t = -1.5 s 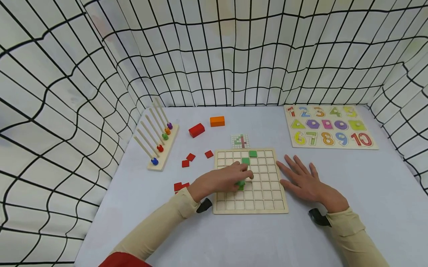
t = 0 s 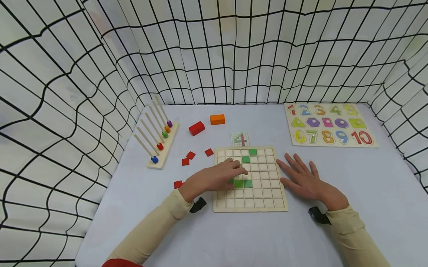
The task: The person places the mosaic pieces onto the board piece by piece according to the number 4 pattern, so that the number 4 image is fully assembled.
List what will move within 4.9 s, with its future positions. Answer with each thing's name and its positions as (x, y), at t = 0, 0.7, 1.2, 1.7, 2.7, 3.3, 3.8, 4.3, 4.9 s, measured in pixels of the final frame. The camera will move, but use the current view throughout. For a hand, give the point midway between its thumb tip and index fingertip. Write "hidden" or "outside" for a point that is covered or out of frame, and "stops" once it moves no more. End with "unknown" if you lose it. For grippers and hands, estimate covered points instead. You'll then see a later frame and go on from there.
red square tile: (209, 152) (210, 153) (211, 154) (213, 153) (250, 157) (254, 158) stops
left hand: (232, 180) (206, 159) (204, 155) (207, 154) (245, 156) (251, 158) (236, 156) (218, 155) (195, 155)

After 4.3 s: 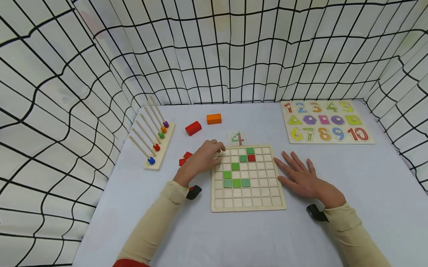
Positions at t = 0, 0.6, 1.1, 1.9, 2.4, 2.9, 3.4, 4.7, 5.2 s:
red square tile: (187, 155) (187, 155) (187, 154) (209, 156) (228, 158) (246, 164) (253, 166) stops
left hand: (215, 155) (193, 155) (183, 154) (205, 156) (223, 158) (239, 167) (246, 168) (204, 165) (181, 165)

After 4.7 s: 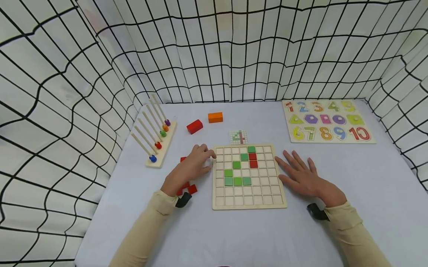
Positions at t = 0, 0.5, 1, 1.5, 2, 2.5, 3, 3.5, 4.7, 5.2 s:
red square tile: (183, 159) (185, 161) (189, 160) (202, 158) (221, 160) (238, 164) (251, 170) (255, 172) stops
left hand: (205, 163) (182, 162) (185, 161) (199, 160) (217, 161) (231, 167) (244, 172) (250, 173) (216, 170) (196, 181)

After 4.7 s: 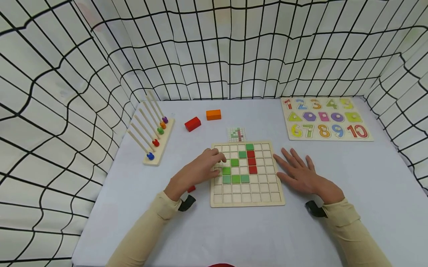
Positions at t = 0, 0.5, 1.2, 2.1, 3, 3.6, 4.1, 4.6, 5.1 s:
red square tile: (191, 188) (191, 187) (191, 185) (204, 177) (238, 171) (255, 180) stops
left hand: (215, 167) (194, 179) (184, 184) (197, 178) (229, 172) (249, 176) (251, 173) (245, 176) (228, 176)

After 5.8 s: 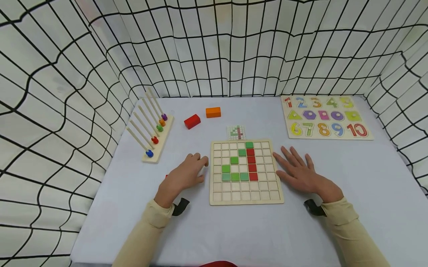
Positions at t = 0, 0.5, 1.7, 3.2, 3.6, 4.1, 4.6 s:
red square tile: (178, 178) (178, 178) (191, 173) (244, 182) (256, 187) stops
left hand: (197, 171) (175, 175) (184, 174) (236, 181) (245, 183) (247, 186) (241, 183)

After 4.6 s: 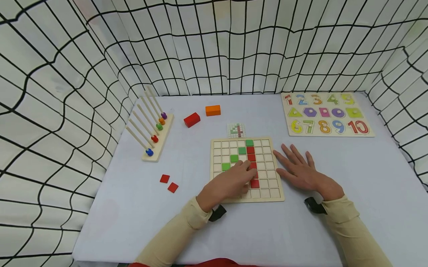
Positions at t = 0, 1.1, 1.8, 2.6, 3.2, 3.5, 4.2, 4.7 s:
red square tile: (165, 179) hidden (167, 179) (180, 173) (209, 175) (221, 178) (242, 187) (257, 193)
left hand: (241, 181) (179, 179) (163, 179) (176, 173) (204, 175) (214, 176) (236, 183) (251, 189)

